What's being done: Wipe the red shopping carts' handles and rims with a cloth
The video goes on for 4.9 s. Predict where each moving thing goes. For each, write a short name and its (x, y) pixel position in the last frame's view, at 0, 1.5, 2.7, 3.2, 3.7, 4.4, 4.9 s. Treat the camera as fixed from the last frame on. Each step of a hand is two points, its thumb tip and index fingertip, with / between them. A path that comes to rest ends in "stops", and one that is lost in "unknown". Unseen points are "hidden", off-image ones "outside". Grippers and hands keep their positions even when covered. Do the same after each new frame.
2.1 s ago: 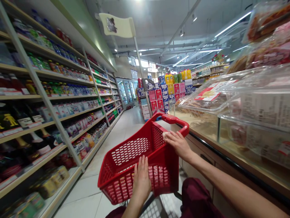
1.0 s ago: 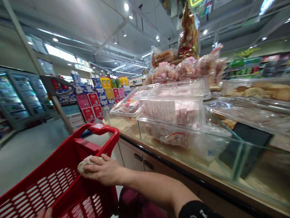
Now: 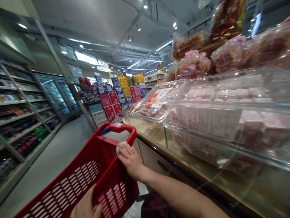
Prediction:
red shopping cart: (88, 179) (80, 186) (100, 166) (101, 162) (95, 164) (90, 168) (89, 167)
small white cloth: (122, 148) (101, 166) (114, 186) (117, 175) (113, 175) (118, 170) (108, 182)
left hand: (93, 200)/(93, 186) outside/(76, 204) outside/(104, 199) (102, 216)/(106, 192) outside/(97, 195) outside/(93, 199) outside/(97, 199)
right hand: (121, 159)/(116, 155) (103, 175)/(97, 174) (123, 193)/(112, 190) (125, 185)/(114, 181) (115, 189)/(106, 184) (119, 182)/(112, 178) (118, 185)/(108, 184)

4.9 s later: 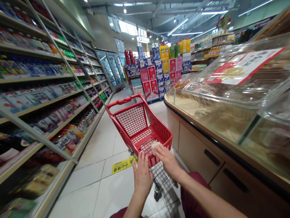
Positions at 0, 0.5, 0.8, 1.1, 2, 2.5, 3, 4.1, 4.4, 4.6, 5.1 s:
small white cloth: (155, 147) (169, 158) (168, 153) (173, 142) (160, 146) (152, 149) (154, 145) (157, 144) (153, 152) (152, 151) (158, 145)
right hand: (163, 153)/(155, 148) (177, 161)/(168, 156) (175, 158)/(167, 152) (178, 155)/(170, 148) (162, 172)/(155, 171) (157, 155)/(150, 150) (159, 148)/(153, 145) (162, 149)/(155, 144) (160, 156)/(152, 151) (157, 155)/(150, 149) (164, 149)/(156, 144)

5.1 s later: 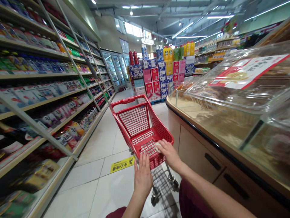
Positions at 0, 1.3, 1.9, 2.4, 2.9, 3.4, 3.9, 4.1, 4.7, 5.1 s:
small white cloth: (158, 147) (158, 148) (168, 139) (159, 147) (157, 148) (164, 141) (168, 138) (159, 148) (162, 144) (165, 143)
right hand: (164, 151)/(156, 146) (164, 153)/(157, 146) (168, 150)/(162, 142) (165, 153)/(158, 146) (166, 153)/(158, 146) (167, 149)/(160, 142) (171, 144)/(164, 142) (167, 151)/(160, 147) (168, 153)/(160, 146) (170, 151)/(162, 144)

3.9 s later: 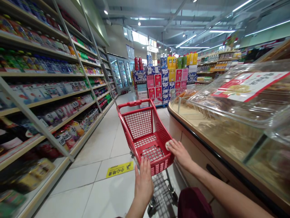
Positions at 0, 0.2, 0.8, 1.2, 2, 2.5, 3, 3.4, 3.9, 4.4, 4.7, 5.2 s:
small white cloth: (169, 145) (159, 155) (163, 151) (165, 150) (160, 153) (150, 159) (159, 151) (157, 154) (165, 149) (156, 154) (161, 152) (157, 155)
right hand: (172, 151)/(165, 148) (168, 158)/(160, 153) (168, 160)/(161, 153) (170, 158)/(163, 150) (166, 160)/(159, 153) (158, 166)/(151, 159) (165, 161)/(158, 153) (163, 165)/(156, 157) (168, 161)/(161, 151) (164, 164)/(157, 155) (168, 163)/(160, 153) (164, 166)/(156, 157)

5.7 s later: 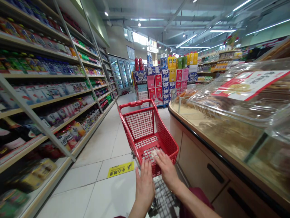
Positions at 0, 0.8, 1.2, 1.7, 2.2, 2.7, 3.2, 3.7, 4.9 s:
red shopping cart: (147, 136) (146, 135) (144, 135) (139, 141) (137, 145) (133, 151) (130, 151) (133, 151) (133, 152)
small white cloth: (155, 154) (156, 151) (158, 149) (164, 156) (166, 157) (168, 156) (162, 149) (172, 145) (161, 146)
left hand: (150, 179)/(150, 162) (142, 162)/(144, 162) (145, 162)/(147, 160) (157, 167)/(156, 161) (149, 161)/(148, 154) (148, 156)/(147, 155) (141, 155)/(140, 156) (147, 156)/(147, 152) (146, 164)/(145, 151)
right hand: (161, 164)/(154, 157) (163, 161)/(157, 152) (164, 156)/(159, 149) (171, 164)/(164, 156) (176, 164)/(168, 156) (173, 162)/(166, 152) (169, 157)/(161, 149) (176, 154)/(170, 143) (170, 156)/(162, 146)

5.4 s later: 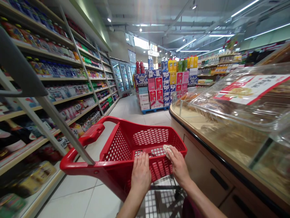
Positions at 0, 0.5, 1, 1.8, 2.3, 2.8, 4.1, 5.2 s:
small white cloth: (167, 149) (176, 146) (159, 152) (148, 154) (149, 153) (118, 153) (174, 145) (169, 165)
left hand: (150, 168)/(148, 154) (150, 169)/(149, 154) (152, 168)/(149, 155) (123, 171)/(121, 157) (86, 169)/(82, 155) (92, 175)/(94, 156) (138, 170)/(138, 154) (139, 172)/(137, 155)
right hand: (176, 161)/(168, 150) (178, 158)/(171, 146) (169, 162)/(160, 151) (157, 166)/(147, 154) (158, 163)/(148, 152) (126, 160)/(117, 153) (178, 155)/(170, 146) (174, 172)/(164, 167)

